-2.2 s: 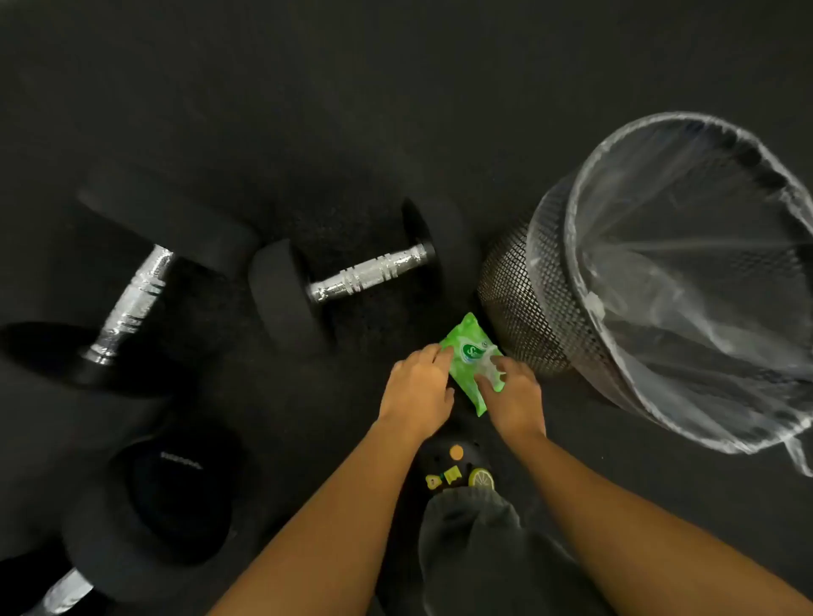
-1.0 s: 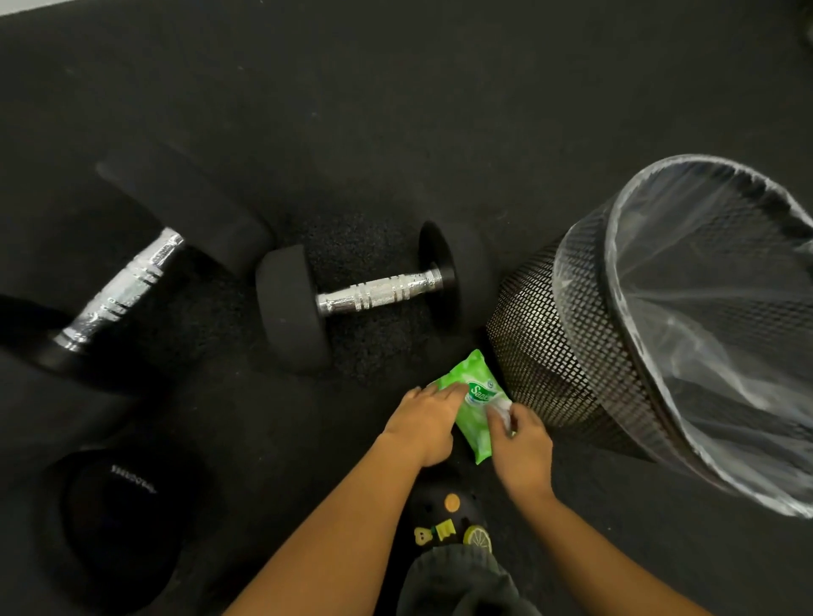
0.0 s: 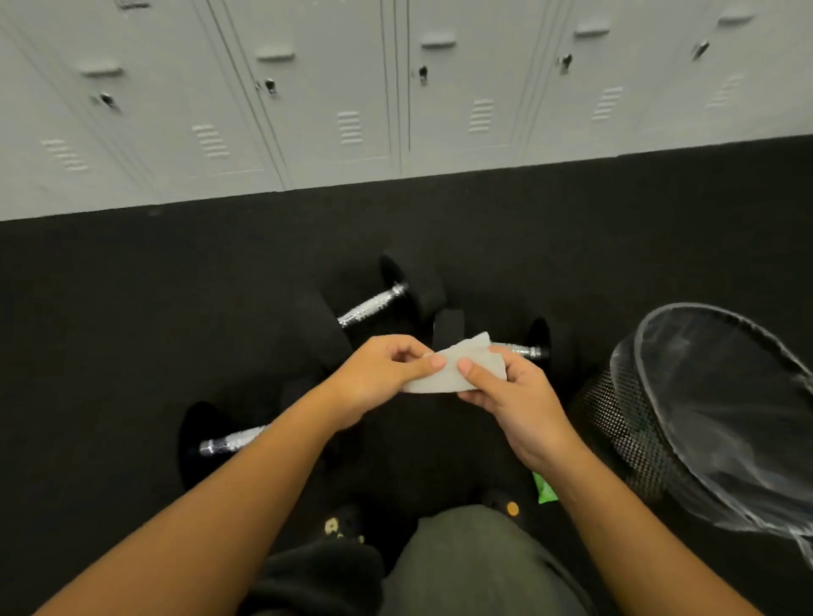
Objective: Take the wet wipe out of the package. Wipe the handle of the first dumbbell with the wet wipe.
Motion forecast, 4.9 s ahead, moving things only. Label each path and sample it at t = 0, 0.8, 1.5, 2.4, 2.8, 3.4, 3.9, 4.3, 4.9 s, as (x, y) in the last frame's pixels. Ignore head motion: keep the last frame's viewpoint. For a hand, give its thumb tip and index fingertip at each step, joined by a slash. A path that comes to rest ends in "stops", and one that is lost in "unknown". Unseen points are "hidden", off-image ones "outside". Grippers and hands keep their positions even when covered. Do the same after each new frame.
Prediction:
white wet wipe: (457, 366) (211, 329) (151, 372) (206, 443) (217, 456) (225, 448) stops
left hand: (445, 360)/(446, 369) (152, 322)/(168, 353) (113, 382)/(120, 396) (169, 429)/(176, 410) stops
right hand: (460, 363)/(453, 353) (193, 300)/(190, 278) (144, 372)/(145, 362) (206, 449)/(200, 433) (217, 457)/(214, 442) (218, 443)/(223, 429) (223, 442)/(223, 426) (221, 442)/(221, 439) (220, 449)/(214, 432)

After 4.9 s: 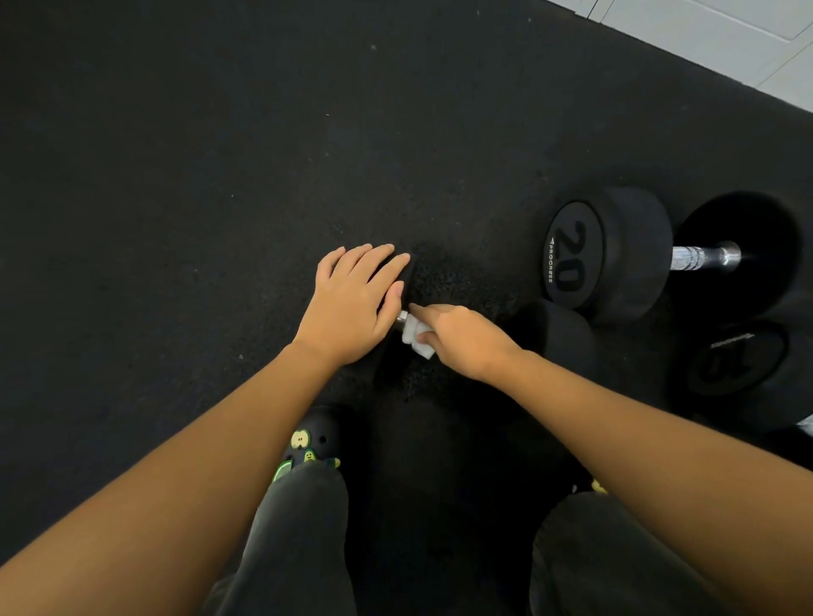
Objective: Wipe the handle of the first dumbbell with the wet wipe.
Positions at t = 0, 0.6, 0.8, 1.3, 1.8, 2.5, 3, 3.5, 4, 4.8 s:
white wet wipe: (418, 335) (423, 335) (414, 326) (431, 334) (441, 335) (432, 324) (428, 330) (428, 328) (463, 339) (483, 333)
right hand: (419, 331)/(410, 301) (425, 330)/(415, 300) (420, 323)/(421, 310) (426, 333)/(435, 326) (439, 333)/(455, 342) (434, 316)/(450, 339) (422, 327)/(438, 330) (425, 325)/(442, 341) (462, 343)/(469, 339) (482, 332)/(482, 329)

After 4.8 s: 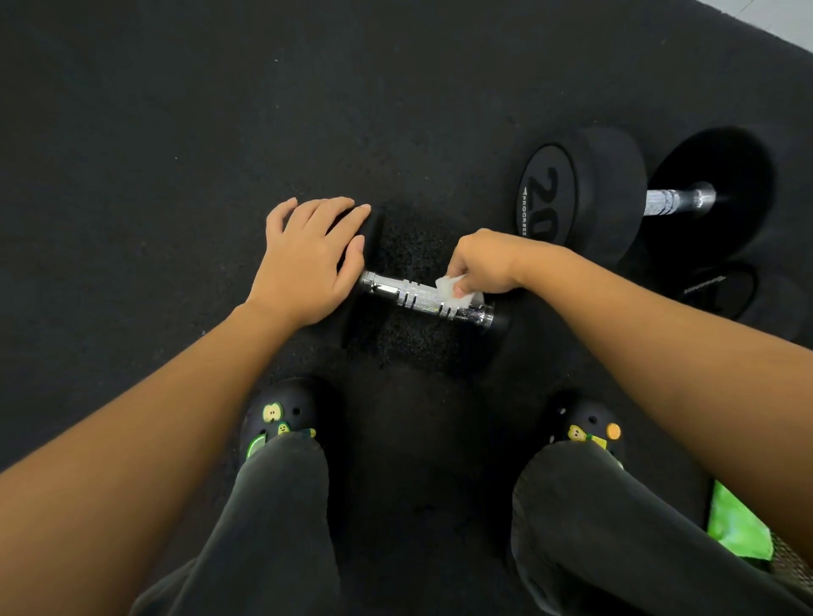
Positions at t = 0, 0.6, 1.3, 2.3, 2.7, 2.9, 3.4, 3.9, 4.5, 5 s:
white wet wipe: (455, 292) (456, 281) (462, 280) (481, 313) (464, 301) (479, 320) (485, 310) (482, 313) (480, 307) (483, 300)
left hand: (355, 235)/(359, 209) (476, 259)/(468, 214) (459, 284)/(455, 273) (454, 321)/(471, 296) (452, 307)/(452, 289) (442, 339)/(465, 311) (465, 320)/(474, 308) (462, 319)/(465, 305) (465, 309)/(473, 304) (471, 298)/(474, 291)
right hand: (453, 291)/(454, 288) (461, 266)/(462, 245) (508, 261)/(501, 253) (504, 263)/(496, 271) (507, 267)/(498, 268) (507, 275)/(497, 267) (508, 276)/(496, 270) (509, 273)/(497, 267) stops

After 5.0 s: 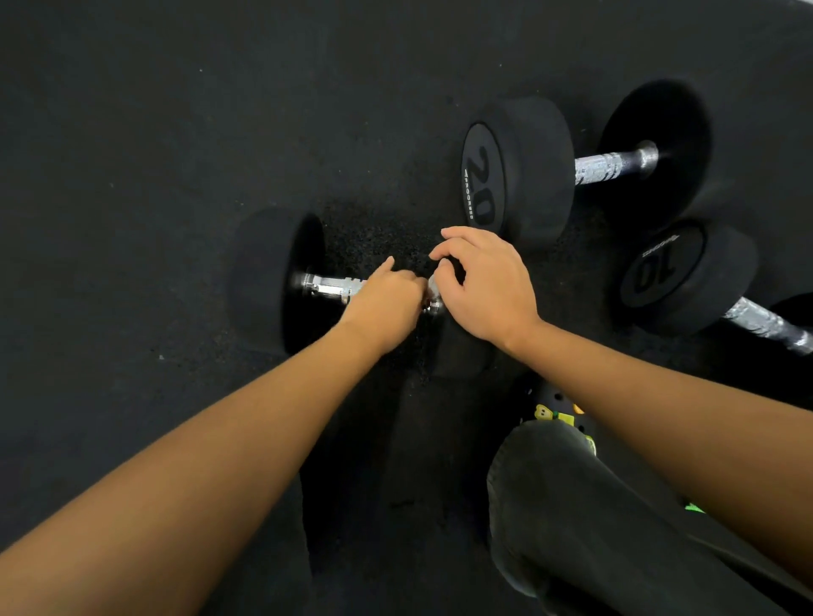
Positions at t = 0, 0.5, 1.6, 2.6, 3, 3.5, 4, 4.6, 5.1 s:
white wet wipe: (431, 291) (422, 303) (409, 301) (336, 305) (334, 299) (321, 285) (326, 294) (326, 292) (333, 305)
left hand: (417, 291)/(423, 282) (403, 293)/(428, 264) (394, 311)/(399, 284) (325, 291)/(327, 290) (323, 287)/(338, 294) (332, 266)/(328, 288) (331, 281)/(340, 282) (319, 281)/(338, 275) (314, 287)/(331, 277)

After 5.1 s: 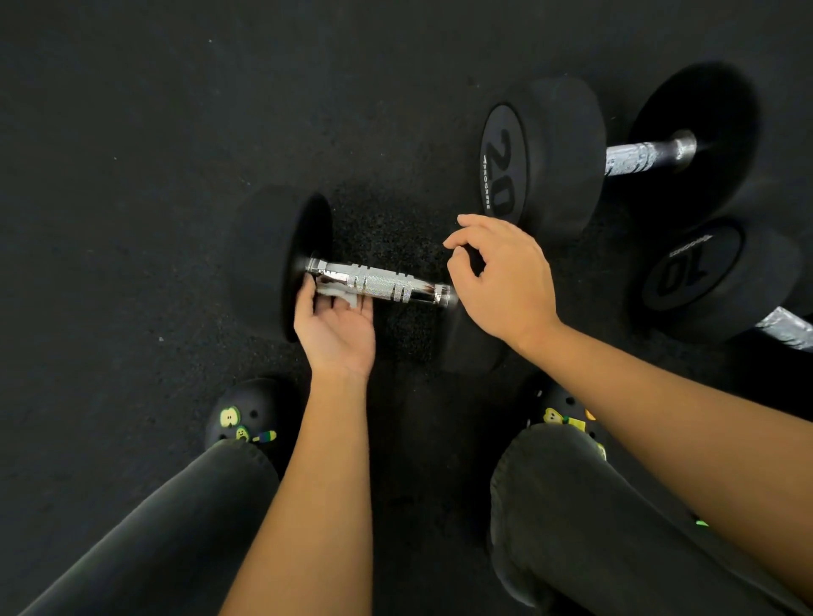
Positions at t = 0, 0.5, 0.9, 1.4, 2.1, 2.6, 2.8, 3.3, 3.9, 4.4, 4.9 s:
white wet wipe: (338, 293) (345, 262) (348, 289) (364, 270) (360, 267) (342, 272) (373, 272) (352, 269) (377, 284) (407, 302) (384, 302)
left hand: (318, 274)/(337, 263) (333, 239)/(352, 248) (314, 248)/(344, 246) (341, 250)/(374, 250) (341, 253)/(368, 248) (316, 251)/(346, 249) (348, 253)/(388, 257) (320, 254)/(361, 251) (321, 256)/(376, 255) (370, 265)/(414, 271) (329, 288)/(359, 289)

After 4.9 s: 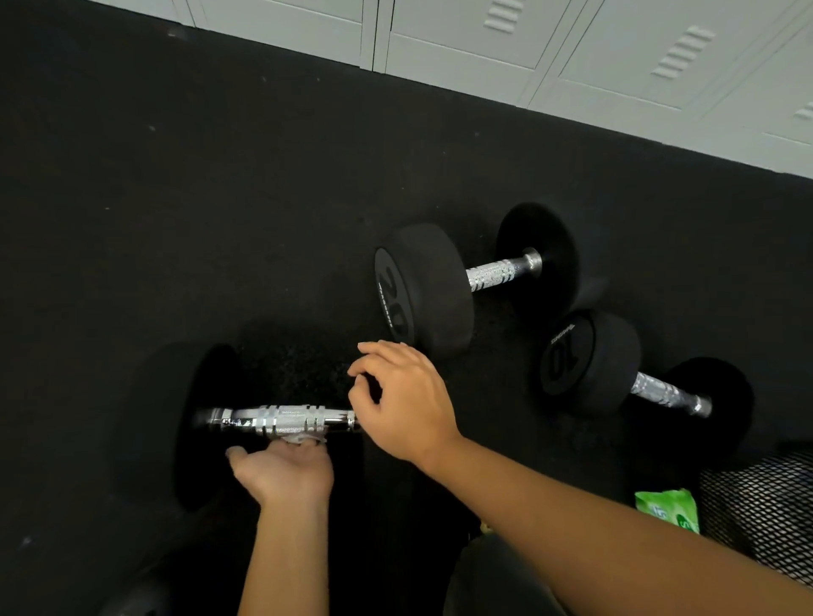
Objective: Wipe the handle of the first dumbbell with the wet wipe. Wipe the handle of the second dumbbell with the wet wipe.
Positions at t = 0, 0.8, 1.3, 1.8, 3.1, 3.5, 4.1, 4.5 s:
white wet wipe: (302, 437) (326, 433) (331, 404) (337, 406) (310, 425) (449, 401) (543, 297) (489, 252)
left hand: (238, 437)/(275, 426) (277, 445)/(321, 427) (283, 427)/(333, 397) (288, 429)/(332, 422) (316, 442)/(319, 436) (440, 409)/(448, 394) (470, 246)/(467, 239) (474, 247)/(448, 215)
right hand: (359, 376)/(350, 373) (360, 374)/(352, 372) (359, 376)/(350, 374) (360, 376)/(350, 374) (358, 365)/(348, 370) (438, 403)/(420, 379) (542, 293)/(533, 275) (498, 264)/(486, 231)

